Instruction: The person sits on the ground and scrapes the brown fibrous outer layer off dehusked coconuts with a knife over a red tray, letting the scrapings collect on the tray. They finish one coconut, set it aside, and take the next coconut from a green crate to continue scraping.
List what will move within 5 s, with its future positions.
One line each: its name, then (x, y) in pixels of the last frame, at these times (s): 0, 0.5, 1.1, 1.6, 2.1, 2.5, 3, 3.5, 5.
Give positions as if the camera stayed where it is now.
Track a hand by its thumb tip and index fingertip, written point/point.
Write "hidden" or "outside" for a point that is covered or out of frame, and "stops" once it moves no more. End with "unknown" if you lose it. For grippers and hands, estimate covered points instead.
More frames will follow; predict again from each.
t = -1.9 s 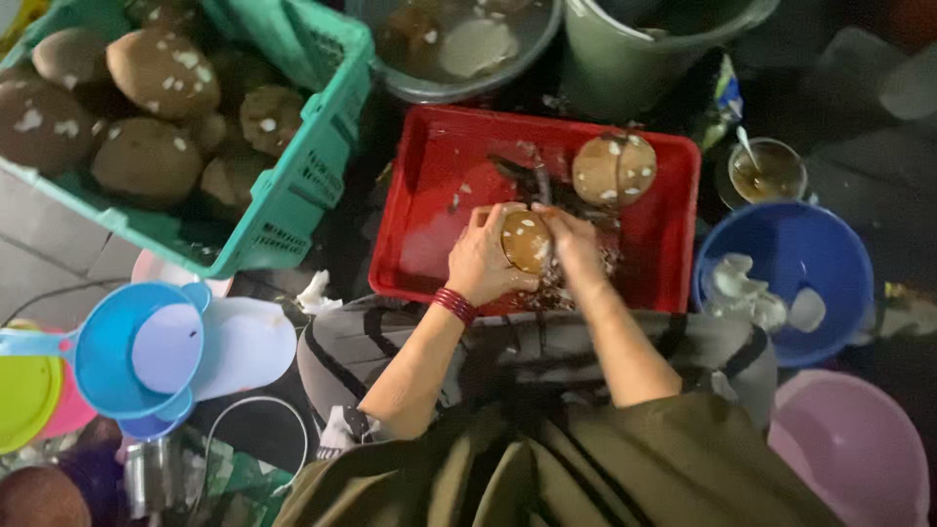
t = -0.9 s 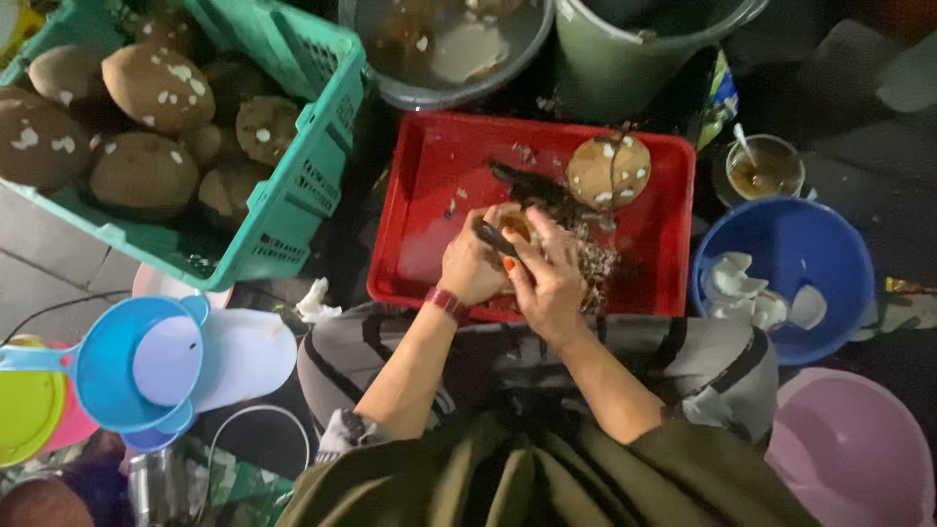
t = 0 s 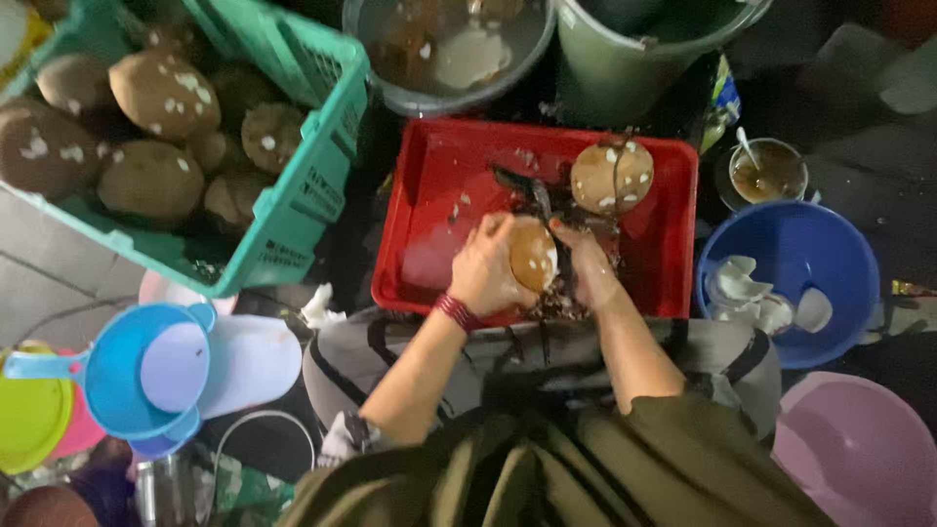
black-handled peeling knife: (549, 217) (549, 207) (545, 204) (542, 201) (546, 207) (549, 211) (496, 239) (552, 202) hidden
left hand: (537, 297)/(532, 218) (536, 292)/(524, 224) (539, 283)/(512, 213) (540, 292)/(517, 221) (546, 293)/(530, 218) (539, 290)/(521, 222) (543, 265)/(518, 207) (541, 281)/(525, 217) (542, 271)/(518, 208)
right hand: (554, 219)/(541, 230) (547, 217)/(534, 213) (540, 243)/(539, 233) (550, 225)/(550, 218) (541, 256)/(534, 234) (556, 233)/(541, 233) (537, 240)/(543, 227) (558, 220)/(549, 217) (544, 223)/(541, 218)

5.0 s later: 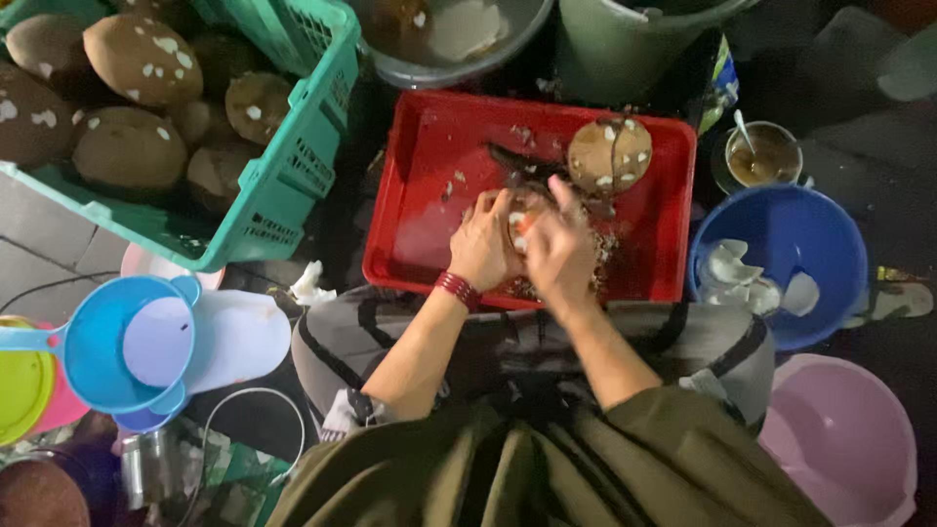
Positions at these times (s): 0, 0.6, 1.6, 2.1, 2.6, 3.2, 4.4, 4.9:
black-handled peeling knife: hidden (552, 182) (555, 178) (561, 226) (542, 185) (525, 210) (562, 184) (510, 204)
left hand: (537, 250)/(514, 185) (535, 265)/(527, 193) (536, 264)/(531, 195) (539, 270)/(534, 196) (535, 257)/(512, 184) (542, 241)/(525, 183) (544, 271)/(528, 195) (532, 243)/(516, 182)
right hand: (540, 201)/(536, 196) (558, 200)/(548, 194) (561, 204)/(548, 205) (563, 203)/(547, 203) (535, 201)/(526, 191) (532, 232)/(538, 205) (561, 207)/(554, 196) (546, 219)/(546, 201)

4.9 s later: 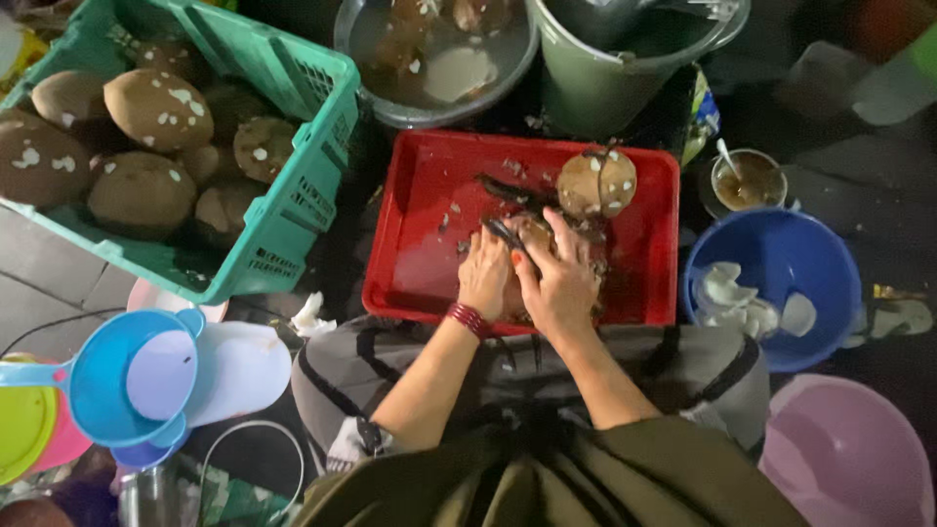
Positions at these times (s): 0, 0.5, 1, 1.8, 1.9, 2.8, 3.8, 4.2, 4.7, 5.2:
black-handled peeling knife: (504, 234) (506, 236) (554, 208) (554, 211) (555, 213) (576, 214) (548, 218) (507, 229) (535, 226) (564, 222)
left hand: (527, 271)/(508, 213) (541, 263)/(510, 204) (541, 287)/(525, 221) (541, 284)/(523, 219) (539, 292)/(522, 227) (531, 300)/(520, 225) (532, 278)/(518, 215) (537, 275)/(529, 207) (546, 272)/(531, 211) (534, 290)/(517, 214)
right hand: (539, 247)/(538, 230) (539, 245)/(540, 236) (558, 222)/(545, 221) (553, 233)/(547, 221) (549, 233)/(538, 227) (567, 225)/(557, 226) (555, 238)/(552, 224) (538, 240)/(541, 230) (537, 245)/(535, 236) (565, 226)/(555, 226)

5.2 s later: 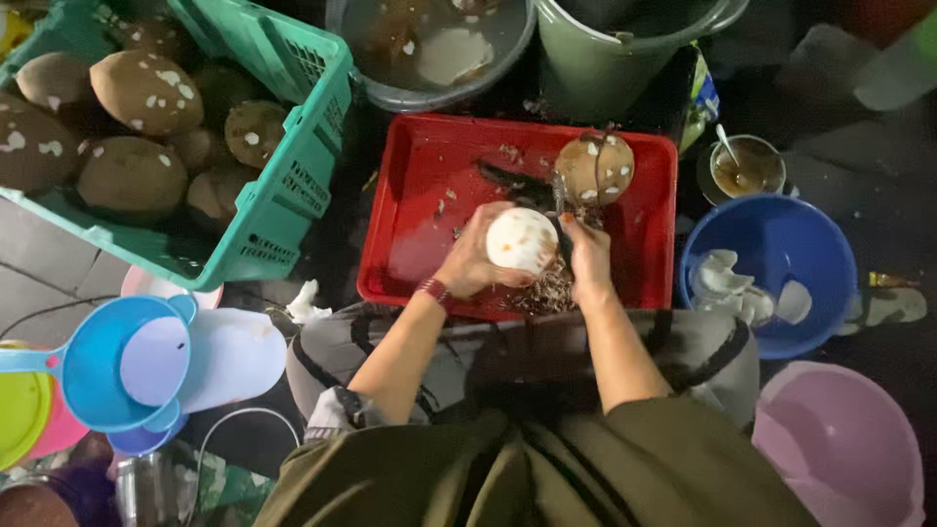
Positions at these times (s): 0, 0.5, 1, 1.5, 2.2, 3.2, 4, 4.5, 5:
black-handled peeling knife: (561, 209) (559, 206) (558, 201) hidden hidden hidden (495, 241) (553, 199) (565, 217)
left hand: (531, 277)/(513, 200) (540, 268)/(527, 204) (539, 272)/(526, 212) (540, 277)/(522, 209) (543, 271)/(524, 206) (551, 262)/(526, 204) (541, 267)/(531, 214) (540, 287)/(527, 222) (539, 291)/(532, 217)
right hand: (562, 213)/(552, 213) (542, 234)/(541, 226) (548, 216)/(541, 211) (544, 223)/(546, 220) (549, 229)/(552, 218) (546, 219)/(548, 210) (536, 241)/(535, 234) (550, 229)/(544, 220) (563, 219)/(547, 218)

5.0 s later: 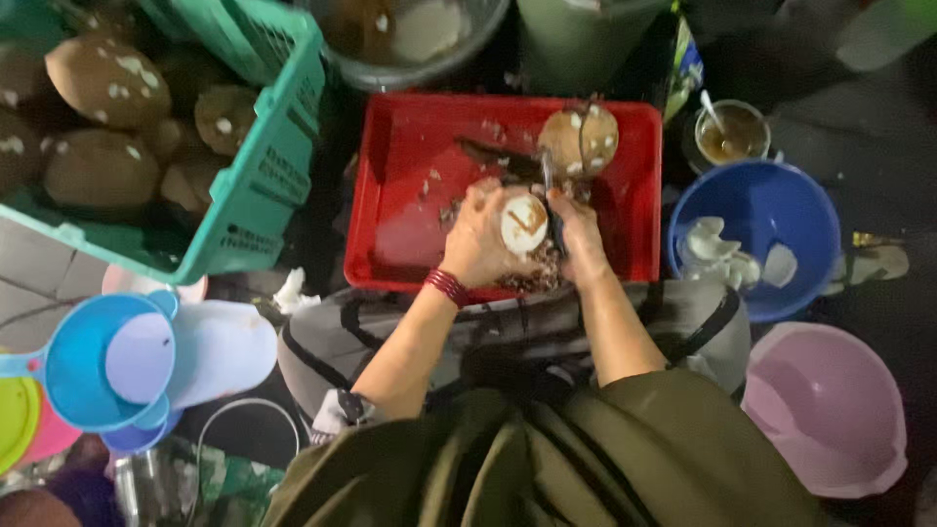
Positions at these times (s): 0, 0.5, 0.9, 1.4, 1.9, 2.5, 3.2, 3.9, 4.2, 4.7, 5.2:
black-handled peeling knife: (550, 190) (488, 208) (499, 200) (512, 190) (526, 180) (543, 174) (539, 170) (534, 166) (533, 165) (537, 170) (542, 172)
left hand: (527, 266)/(517, 192) (536, 250)/(518, 183) (532, 246)/(524, 188) (530, 265)/(516, 180) (530, 232)/(503, 176) (527, 257)/(479, 178) (528, 237)/(499, 181) (530, 252)/(515, 179) (525, 253)/(513, 181) (522, 260)/(518, 185) (521, 262)/(518, 188)
right hand: (549, 192)/(532, 192) (531, 202)/(533, 197) (521, 214)/(519, 198) (528, 200)/(525, 200) (536, 211)/(537, 206) (553, 187)/(540, 185) (536, 205)/(536, 187) (539, 186)/(536, 179) (531, 181)/(532, 172) (536, 184)/(528, 182) (543, 184)/(533, 186)

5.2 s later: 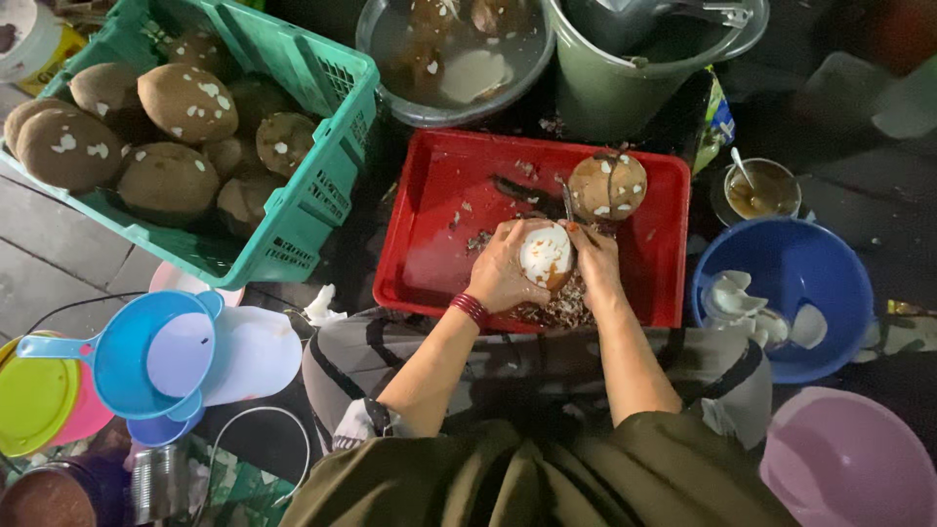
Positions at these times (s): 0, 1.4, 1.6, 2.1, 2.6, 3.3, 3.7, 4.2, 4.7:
left hand: (544, 298)/(546, 228) (557, 283)/(535, 215) (554, 288)/(543, 215) (549, 294)/(540, 218) (550, 293)/(538, 216) (553, 287)/(541, 217) stops
right hand: (570, 226)/(560, 226) (578, 219)/(566, 213) (578, 217)/(568, 209) (570, 224)/(561, 214) (569, 225)/(562, 214) (579, 219)/(567, 211) (582, 227)/(567, 221) (591, 222)/(577, 215) (572, 228)/(561, 221)

